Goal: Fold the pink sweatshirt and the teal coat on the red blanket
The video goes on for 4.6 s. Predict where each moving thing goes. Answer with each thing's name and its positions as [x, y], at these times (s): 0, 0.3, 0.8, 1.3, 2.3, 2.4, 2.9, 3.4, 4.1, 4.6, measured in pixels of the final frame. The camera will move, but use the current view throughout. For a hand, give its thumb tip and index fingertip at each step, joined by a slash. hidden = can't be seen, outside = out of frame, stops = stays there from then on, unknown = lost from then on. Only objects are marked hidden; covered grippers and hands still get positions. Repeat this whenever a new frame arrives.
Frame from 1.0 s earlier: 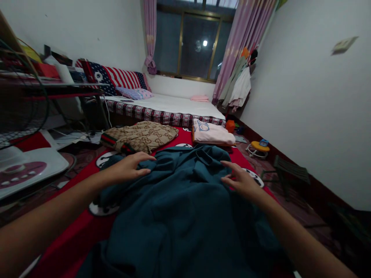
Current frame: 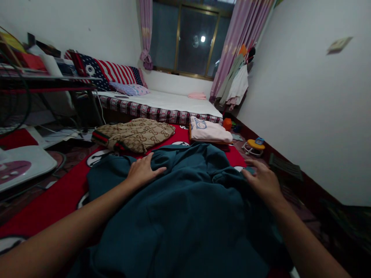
teal coat: [183, 205] [183, 205] [185, 194] [188, 197] [191, 194] [190, 197] [183, 193] [185, 192] [188, 189] [189, 191]
left hand: [165, 168]/[153, 153] [169, 168]/[160, 152] [159, 165]/[159, 161] [162, 151]/[163, 137] unknown
right hand: [242, 171]/[243, 162] [207, 165]/[222, 153] [226, 162]/[228, 157] [218, 161]/[220, 149] [260, 217]/[255, 217] [261, 241]/[262, 246] [214, 182]/[211, 161] [239, 166]/[234, 162] [209, 157]/[212, 152] [214, 156]/[220, 151]

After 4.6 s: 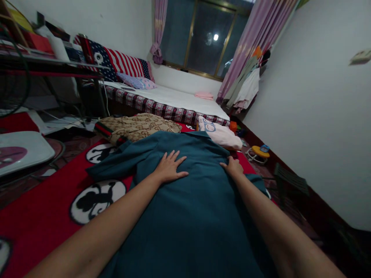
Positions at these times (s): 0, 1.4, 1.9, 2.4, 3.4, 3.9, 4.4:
teal coat: [191, 197] [195, 207] [197, 201] [195, 201] [180, 197] [190, 209] [189, 215]
left hand: [188, 174]/[186, 157] [186, 168]/[185, 157] [191, 244]/[206, 218] outside/[204, 241] [113, 166]/[113, 165] [196, 145]/[197, 133] [139, 220]/[121, 223]
right hand: [221, 162]/[227, 157] [251, 216]/[249, 208] [263, 270]/[253, 234] [250, 229]/[244, 216] [202, 180]/[199, 174] stops

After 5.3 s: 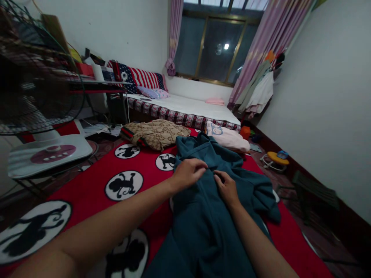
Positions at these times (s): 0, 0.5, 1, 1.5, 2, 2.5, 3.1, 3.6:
teal coat: [210, 199] [209, 191] [217, 192] [211, 188] [208, 182] [205, 180] [210, 193] [218, 199]
left hand: [204, 174]/[207, 171] [192, 168]/[185, 155] [197, 169]/[191, 154] [196, 173]/[195, 164] [196, 170]/[195, 157] [188, 158]/[186, 151] [188, 162]/[189, 157] [184, 164]/[189, 161]
right hand: [215, 175]/[213, 172] [211, 158]/[218, 155] [251, 156]/[255, 154] [192, 146]/[189, 137] [198, 130]/[199, 128] [191, 131]/[192, 127] [206, 172]/[198, 169] [178, 261]/[162, 225]

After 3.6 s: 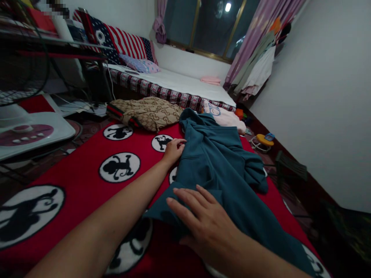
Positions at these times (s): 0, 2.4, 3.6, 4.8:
teal coat: [217, 176] [217, 168] [213, 161] [217, 174]
left hand: [182, 145]/[187, 142] [204, 158]/[199, 157] [208, 157]/[202, 146] [209, 154]/[203, 144]
right hand: [184, 230]/[167, 202] [249, 220]/[229, 214] [210, 126]/[205, 124] [233, 131]/[235, 131]

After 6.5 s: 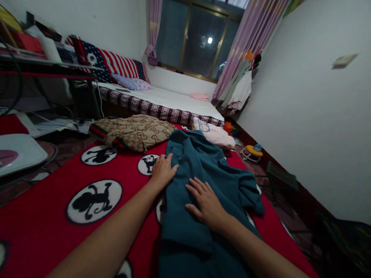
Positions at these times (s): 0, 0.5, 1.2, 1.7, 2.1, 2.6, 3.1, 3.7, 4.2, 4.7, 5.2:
teal coat: [206, 189] [199, 188] [199, 200] [192, 204] [193, 196] [192, 201] [189, 207] [188, 204] [175, 209] [176, 187] [180, 182]
left hand: [176, 164]/[172, 154] [169, 159]/[171, 150] [174, 192]/[172, 172] [151, 208]/[159, 190] [185, 182]/[185, 170] [185, 183]/[188, 172] [183, 180]/[190, 175] [188, 168]/[199, 155] [181, 135]/[188, 133] [184, 163]/[184, 162] [179, 175]/[194, 168]
right hand: [186, 206]/[186, 186] [179, 212]/[177, 189] [233, 205]/[235, 205] [233, 216]/[229, 212] [243, 194]/[247, 183] unknown

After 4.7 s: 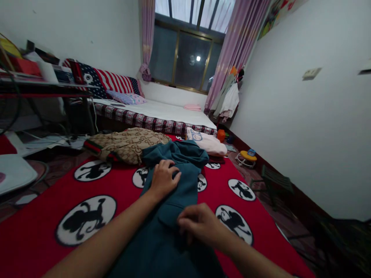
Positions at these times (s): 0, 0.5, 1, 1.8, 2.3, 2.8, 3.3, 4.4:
teal coat: [171, 197] [175, 192] [176, 187] [172, 201] [168, 199] [168, 201] [174, 204] [173, 204]
left hand: [178, 173]/[178, 171] [174, 185]/[188, 177] [176, 190]/[187, 189] [169, 180]/[178, 179] [145, 154]/[141, 145] [159, 137]/[158, 135] [174, 265]/[182, 249] [188, 198]/[190, 182]
right hand: [180, 220]/[177, 222] [207, 157]/[203, 152] [192, 152]/[191, 151] [180, 168]/[183, 161] [178, 175]/[182, 167] [188, 169]/[189, 164] [205, 168]/[201, 166] [191, 167]/[184, 162]

